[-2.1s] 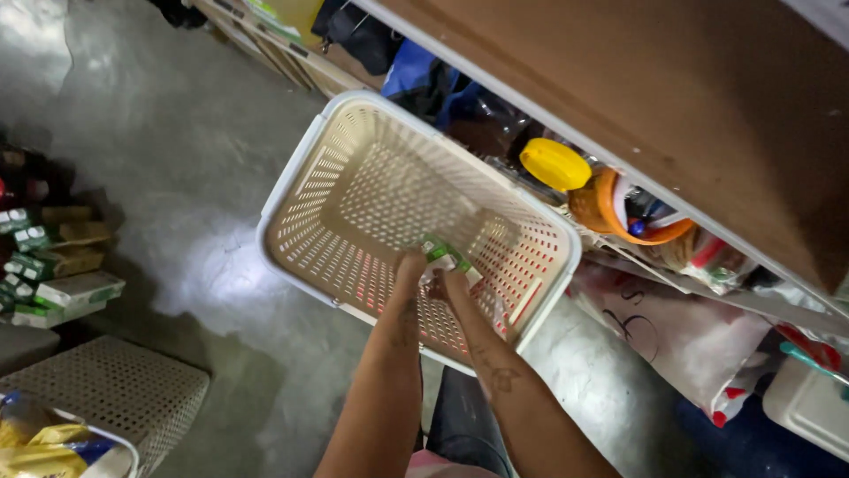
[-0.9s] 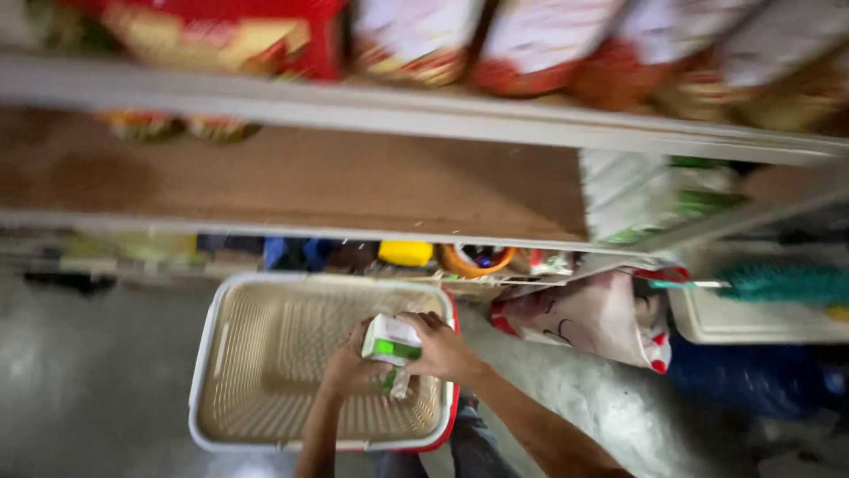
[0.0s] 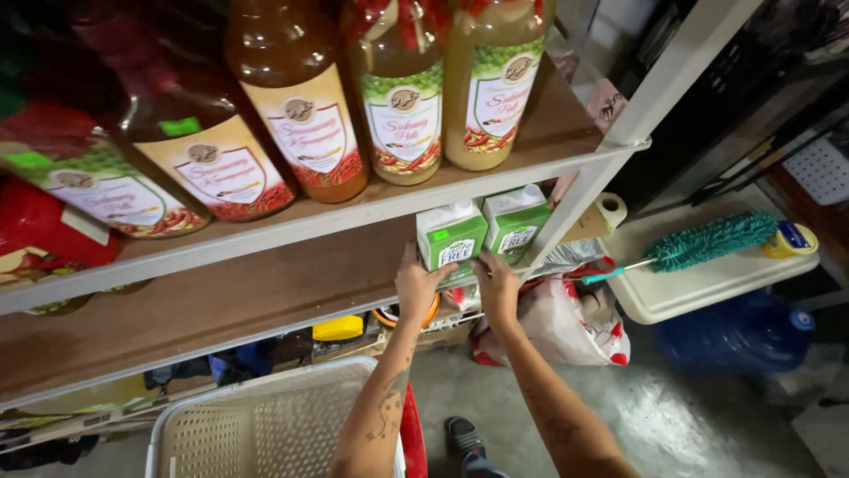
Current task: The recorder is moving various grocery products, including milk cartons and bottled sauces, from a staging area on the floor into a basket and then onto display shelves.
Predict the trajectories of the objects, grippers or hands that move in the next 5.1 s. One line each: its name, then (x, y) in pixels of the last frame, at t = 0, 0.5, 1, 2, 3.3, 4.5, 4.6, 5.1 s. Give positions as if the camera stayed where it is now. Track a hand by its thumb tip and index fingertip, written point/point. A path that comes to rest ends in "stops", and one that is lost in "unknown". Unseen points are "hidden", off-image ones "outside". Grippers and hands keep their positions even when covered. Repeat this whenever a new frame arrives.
green and white milk carton: (451, 239) (453, 242) (464, 241) (475, 237) stops
green and white milk carton: (306, 459) (306, 459) (306, 459) (306, 459) (292, 421) (418, 233) (419, 232) hidden
left hand: (456, 265)/(426, 246) (447, 276)/(425, 258) (455, 273)/(432, 251) (311, 400)/(314, 404) (303, 436)/(286, 398) (386, 226)/(395, 216) (385, 216)/(395, 209) (424, 209)/(431, 201)
right hand: (475, 264)/(480, 257) (475, 284)/(480, 264) (478, 287)/(485, 263) (343, 410)/(336, 398) (322, 432)/(302, 384) (448, 279)/(455, 262) (466, 271)/(477, 259) (457, 265)/(471, 254)

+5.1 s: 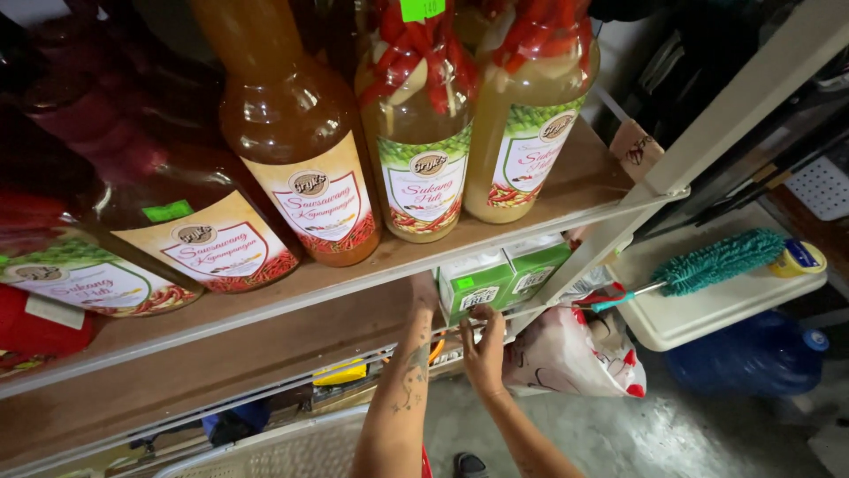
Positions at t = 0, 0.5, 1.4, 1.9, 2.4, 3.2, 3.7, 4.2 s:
white perforated plastic basket: (285, 454) (285, 454) outside outside outside outside outside outside
left hand: (422, 253)/(429, 243) (427, 285)/(431, 269) outside outside outside outside outside outside
right hand: (462, 321)/(476, 309) (485, 314)/(497, 308) outside/(407, 461) unknown

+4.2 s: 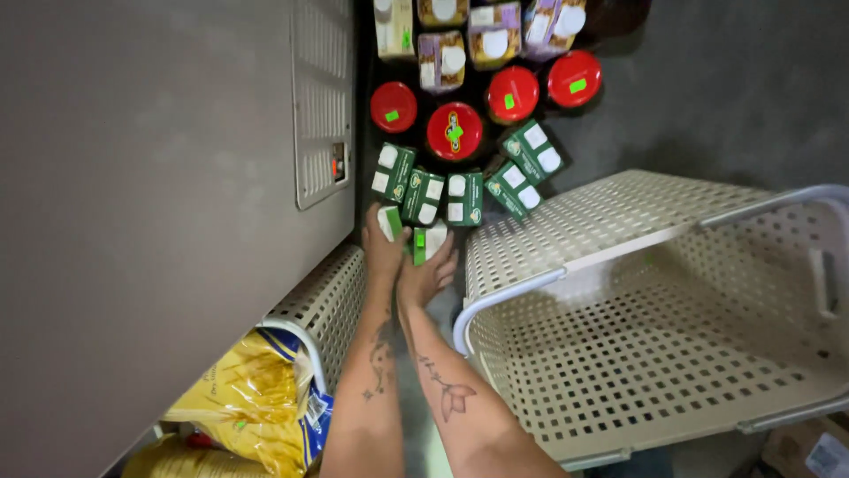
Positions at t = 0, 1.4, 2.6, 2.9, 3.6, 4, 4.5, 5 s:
green and white milk carton: (389, 223) outside (491, 278) (500, 270) (478, 278) stops
green and white milk carton: (428, 243) outside (515, 268) stops
left hand: (411, 233)/(374, 202) outside (510, 291)/(485, 275) (544, 289)/(510, 266) (667, 169)/(580, 234) (660, 156)/(578, 211) outside outside
right hand: (409, 253)/(456, 238) outside (508, 276)/(533, 228) (580, 306)/(569, 270) outside outside outside outside

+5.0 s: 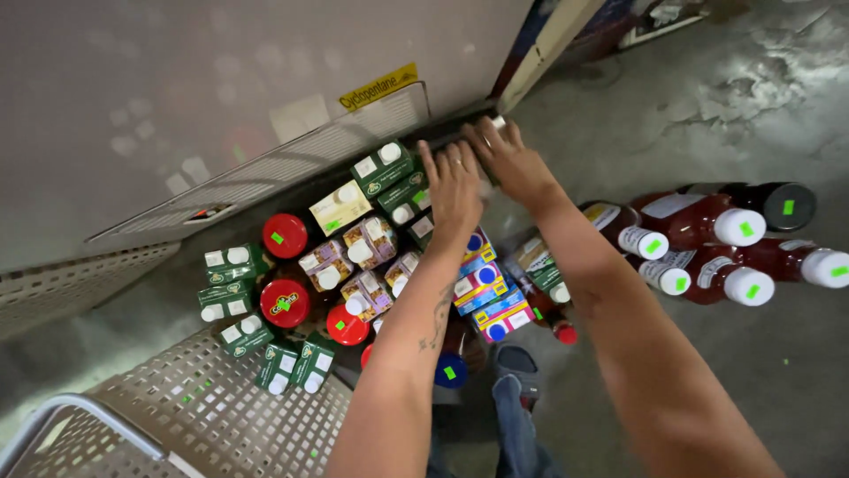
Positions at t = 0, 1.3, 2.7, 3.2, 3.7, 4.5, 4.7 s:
white perforated plastic basket: (172, 425) (172, 425) (212, 467) outside outside outside outside
green and white milk carton: (467, 179) outside outside stops
green and white milk carton: (495, 133) outside outside stops
left hand: (477, 193)/(459, 139) outside (54, 402)/(45, 399) outside outside outside outside
right hand: (494, 167)/(465, 131) outside outside unknown

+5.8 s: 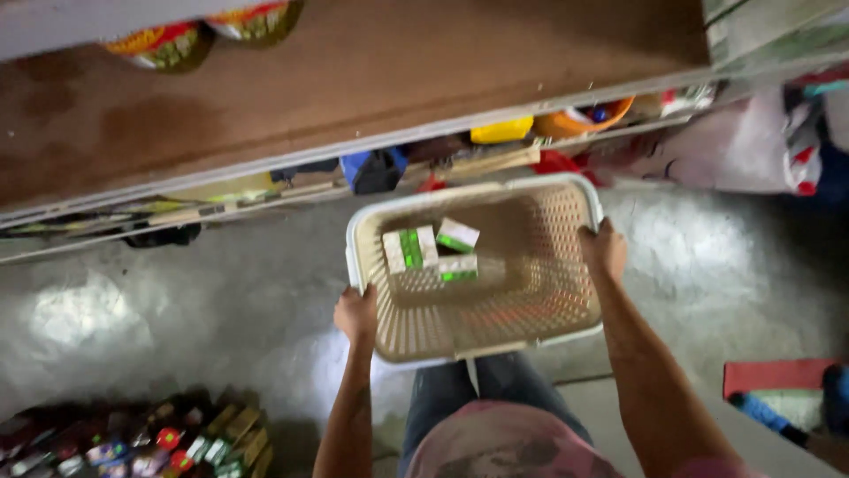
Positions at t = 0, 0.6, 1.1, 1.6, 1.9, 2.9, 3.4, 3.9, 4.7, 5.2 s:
white perforated plastic basket: (475, 270) (472, 269) (584, 236) stops
green and white milk carton: (458, 268) (458, 268) (458, 268) (451, 276) (457, 279) (560, 287) (746, 204) outside outside outside
left hand: (371, 288)/(360, 301) (368, 288)/(352, 295) (368, 286)/(342, 284) (444, 297)/(436, 288) (441, 299)/(439, 292) (582, 306)/(545, 262) (758, 259)/(726, 191) (719, 21)/outside outside/(845, 26) outside
right hand: (583, 232)/(596, 233) (580, 232)/(602, 208) (559, 234)/(574, 211) (463, 278)/(450, 260) (476, 282)/(461, 264) (628, 300)/(632, 271) (825, 274)/outside (754, 14)/outside (822, 49)/(829, 40) (784, 42)/outside

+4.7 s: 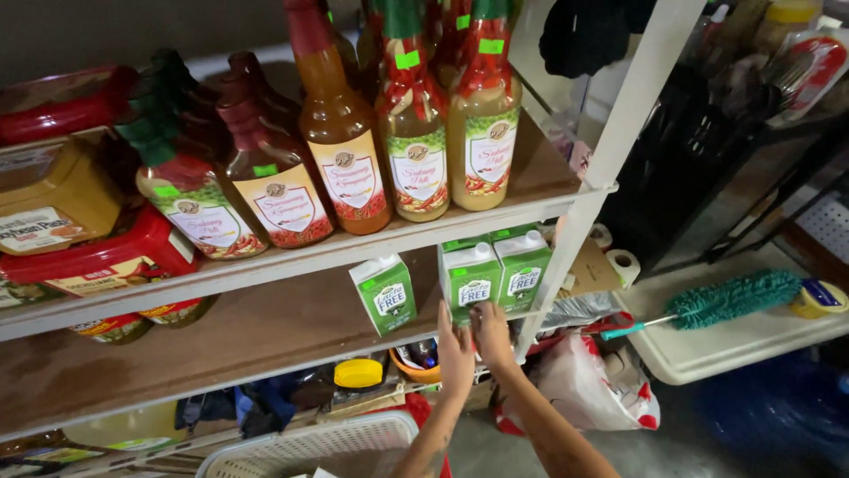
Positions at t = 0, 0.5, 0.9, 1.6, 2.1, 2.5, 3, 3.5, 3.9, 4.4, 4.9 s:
green and white milk carton: (471, 283) (463, 263) (459, 256) (458, 249) (456, 253) (458, 256) (452, 262) (452, 258) hidden hidden hidden
green and white milk carton: (385, 293) (385, 293) (385, 293) (385, 293) (385, 293) (385, 293) (385, 293) (388, 288) (441, 273) (459, 264) (457, 264)
left hand: (466, 325)/(440, 303) (462, 289)/(433, 278) (462, 288)/(439, 281) (453, 271)/(440, 264) (446, 267)/(437, 257) (448, 267)/(438, 259) (447, 283)/(431, 273) (390, 312)/(362, 292) (433, 296)/(412, 273) (443, 288)/(432, 269) (438, 290)/(428, 264)
right hand: (474, 312)/(478, 307) (461, 309)/(467, 287) (456, 296)/(462, 276) (457, 281)/(460, 260) (454, 289)/(461, 260) (453, 283)/(461, 263) (449, 301)/(446, 281) (406, 306)/(413, 282) (452, 288)/(459, 278) (452, 293)/(474, 273) (453, 297)/(463, 275)

